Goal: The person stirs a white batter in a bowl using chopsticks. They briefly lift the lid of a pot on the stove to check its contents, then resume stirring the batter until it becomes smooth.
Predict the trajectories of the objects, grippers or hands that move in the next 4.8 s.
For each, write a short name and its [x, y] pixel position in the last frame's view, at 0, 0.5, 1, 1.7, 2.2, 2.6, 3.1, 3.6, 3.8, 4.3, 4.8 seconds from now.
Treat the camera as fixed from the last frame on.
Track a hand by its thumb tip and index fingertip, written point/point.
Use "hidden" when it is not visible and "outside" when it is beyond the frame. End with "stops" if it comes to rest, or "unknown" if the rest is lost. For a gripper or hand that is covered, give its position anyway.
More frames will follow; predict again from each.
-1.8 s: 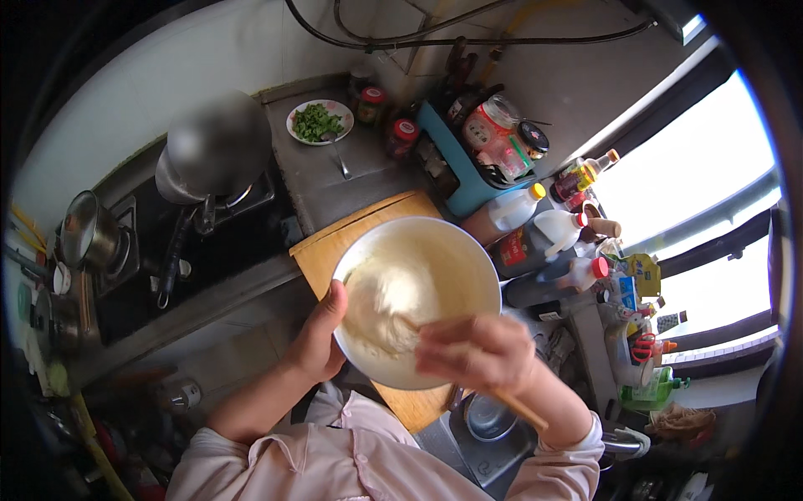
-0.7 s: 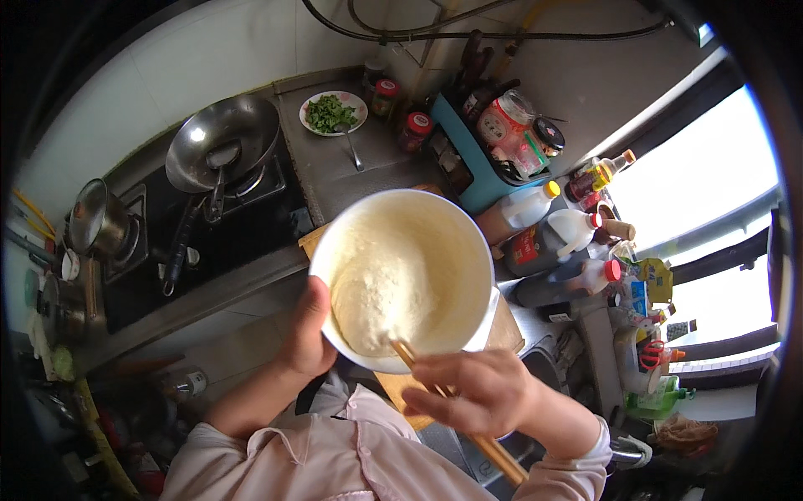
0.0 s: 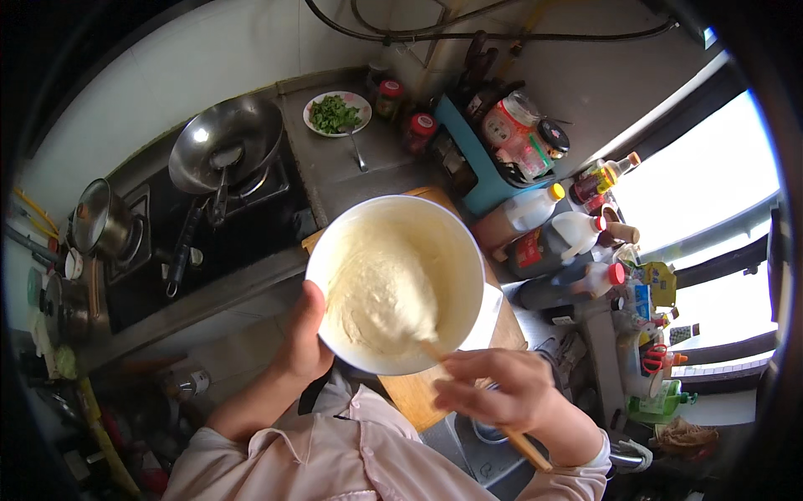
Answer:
white bowl of batter: [394, 284] [405, 283] [385, 280] [386, 276] [368, 269] [367, 261] [394, 270] [413, 287] [386, 275] [405, 280] [417, 280]
pair of wooden chopsticks: [486, 406] [454, 383] [496, 333] [486, 313] [478, 365] [485, 369] [462, 367] [510, 283] [509, 350] [480, 332] [511, 280]
left hand: [308, 279]/[362, 256] [302, 278]/[357, 255] [285, 281]/[342, 255] [290, 277]/[339, 250] [281, 277]/[332, 243] [274, 270]/[329, 234] [298, 267]/[350, 244] [321, 263]/[371, 249] [304, 264]/[355, 246] [317, 267]/[365, 249] [323, 269]/[367, 247]
right hand: [442, 386]/[444, 373] [412, 366]/[410, 353] [443, 329]/[445, 317] [435, 309]/[434, 299] [431, 354]/[432, 345] [437, 353]/[437, 344] [418, 355]/[416, 348] [458, 279]/[466, 276] [456, 326]/[457, 315] [436, 324]/[440, 311] [464, 273]/[469, 262]

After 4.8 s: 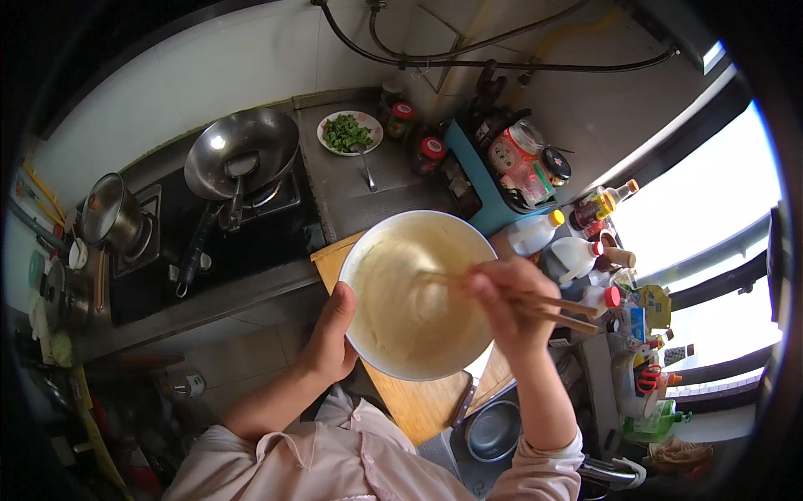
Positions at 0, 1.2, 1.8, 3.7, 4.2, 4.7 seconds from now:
white bowl of batter: [420, 296] hidden [410, 304] [402, 244] [406, 229] [424, 239]
pair of wooden chopsticks: [508, 297] [474, 359] [507, 319] [505, 302] [497, 283] [498, 312]
right hand: [466, 289]/[471, 279] [432, 346]/[435, 333] [466, 305]/[470, 293] [463, 286]/[464, 276] [457, 272]/[460, 257] [459, 307]/[464, 289]

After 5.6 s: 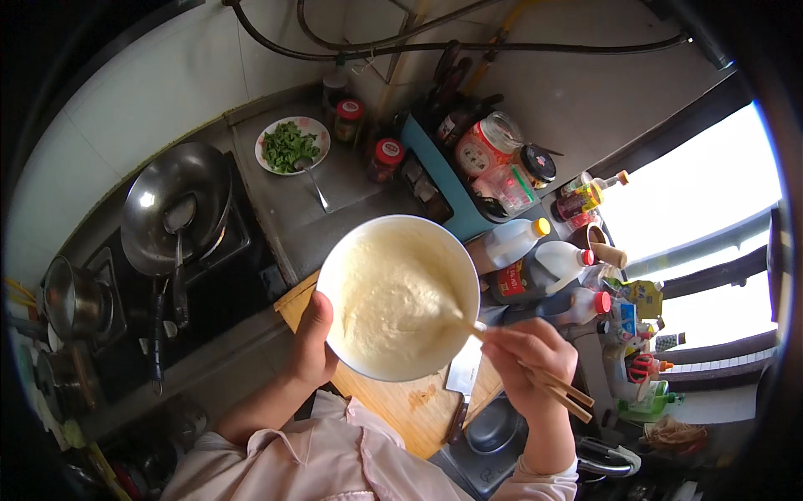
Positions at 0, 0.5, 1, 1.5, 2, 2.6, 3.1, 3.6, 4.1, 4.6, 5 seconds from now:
white bowl of batter: [398, 298] [402, 297] [400, 297] [412, 297] [420, 303] [407, 298] [397, 294] [407, 306] [403, 305] stops
pair of wooden chopsticks: [521, 361] [524, 339] [502, 379] [449, 406] [449, 383] [476, 397] [461, 414] [459, 370] [489, 335] [487, 368] [490, 352]
left hand: [312, 290]/[357, 270] [323, 280]/[371, 269] [320, 276]/[367, 264] [330, 281]/[376, 267] [335, 294]/[377, 271] unknown
right hand: [483, 346]/[489, 335] [480, 320]/[485, 311] [455, 371]/[460, 358] [413, 393]/[404, 378] [416, 362]/[417, 345] [438, 378]/[438, 373] [415, 402]/[416, 386] [416, 353]/[415, 341] [454, 315]/[456, 301] [450, 351]/[450, 341] [457, 333]/[459, 323]

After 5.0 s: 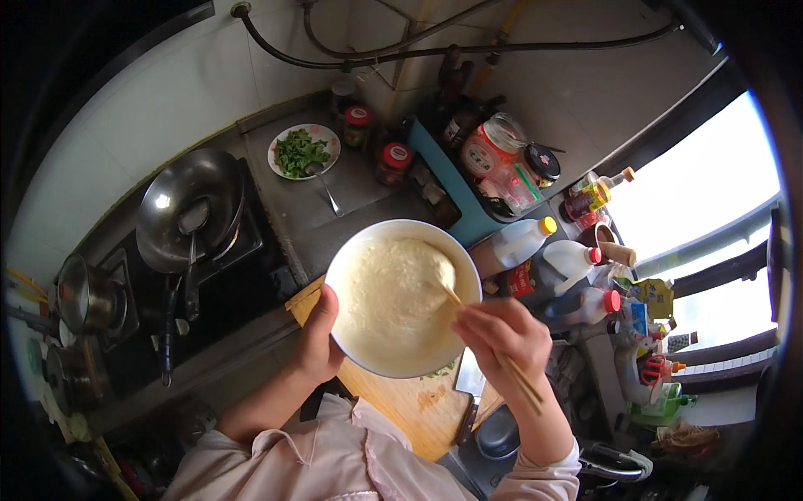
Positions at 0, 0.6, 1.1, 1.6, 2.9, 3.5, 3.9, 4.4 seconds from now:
white bowl of batter: [403, 298] [406, 297] [423, 293] [429, 299] [394, 283] [385, 289] [392, 291] [386, 287]
pair of wooden chopsticks: [492, 346] [464, 390] [464, 367] [493, 341] [431, 357] [476, 356] [477, 350] [478, 375]
left hand: [321, 281]/[367, 270] [335, 286]/[371, 273] [344, 279]/[386, 269] [348, 284]/[386, 270] [312, 280]/[356, 266] [303, 284]/[347, 265] [309, 288]/[350, 268] [311, 283]/[352, 265]
right hand: [459, 327]/[461, 315] [425, 373]/[427, 367] [420, 348]/[427, 331] [454, 320]/[461, 305] [391, 339]/[391, 325] [439, 337]/[438, 331] [437, 332]/[438, 321] [439, 356]/[441, 347]

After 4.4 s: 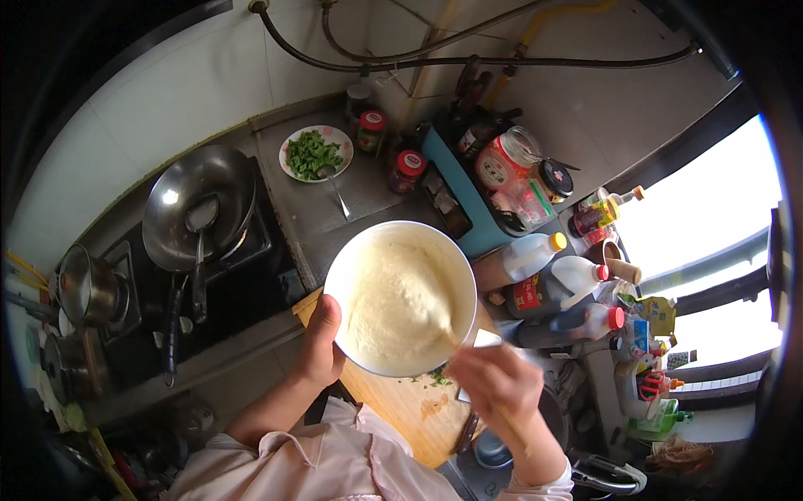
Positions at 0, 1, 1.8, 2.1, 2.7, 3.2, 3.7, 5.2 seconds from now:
white bowl of batter: [400, 298] [418, 309] [409, 300] [406, 300] [423, 307] [429, 315] [425, 316] [421, 314]
pair of wooden chopsticks: [488, 390] [468, 380] [475, 405] [508, 368] [462, 391] [488, 353] [509, 348] [468, 414]
left hand: [326, 292]/[366, 274] [339, 295]/[379, 284] [331, 288]/[376, 273] [326, 285]/[369, 273] [345, 290]/[386, 281] [349, 294]/[387, 287] [347, 297]/[386, 287] [352, 301]/[388, 288]
right hand: [450, 369]/[454, 361] [424, 368]/[428, 357] [433, 394]/[435, 380] [471, 348]/[473, 340] [424, 378]/[426, 368] [448, 331]/[451, 322] [476, 326]/[482, 314] [430, 398]/[434, 386]

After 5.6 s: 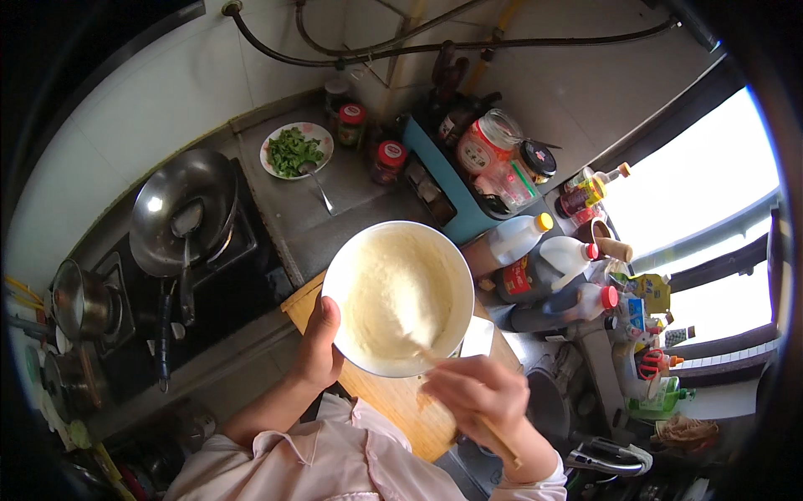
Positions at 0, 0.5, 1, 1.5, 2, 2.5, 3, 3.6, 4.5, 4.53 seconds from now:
white bowl of batter: [398, 298] [405, 302] [411, 308] [403, 294] [415, 305] [422, 312] [425, 323] [414, 317] [399, 300] [405, 301]
pair of wooden chopsticks: [467, 402] [448, 399] [474, 360] [485, 369] [468, 385] [448, 391] [447, 390] [481, 368] [495, 366] [468, 367]
left hand: [321, 297]/[359, 277] [326, 294]/[366, 279] [337, 290]/[379, 280] [326, 282]/[366, 269] [341, 283]/[384, 275] [350, 288]/[393, 282] [355, 303]/[392, 292] [343, 309]/[376, 287] [334, 293]/[366, 280] [338, 294]/[370, 282]
right hand: [432, 384]/[430, 372] [406, 392]/[405, 376] [426, 362]/[430, 345] [446, 361]/[450, 353] [424, 375]/[429, 360] [409, 381]/[412, 366] [414, 378]/[416, 359] [444, 352]/[455, 335] [454, 345]/[461, 339] [446, 341]/[453, 334]

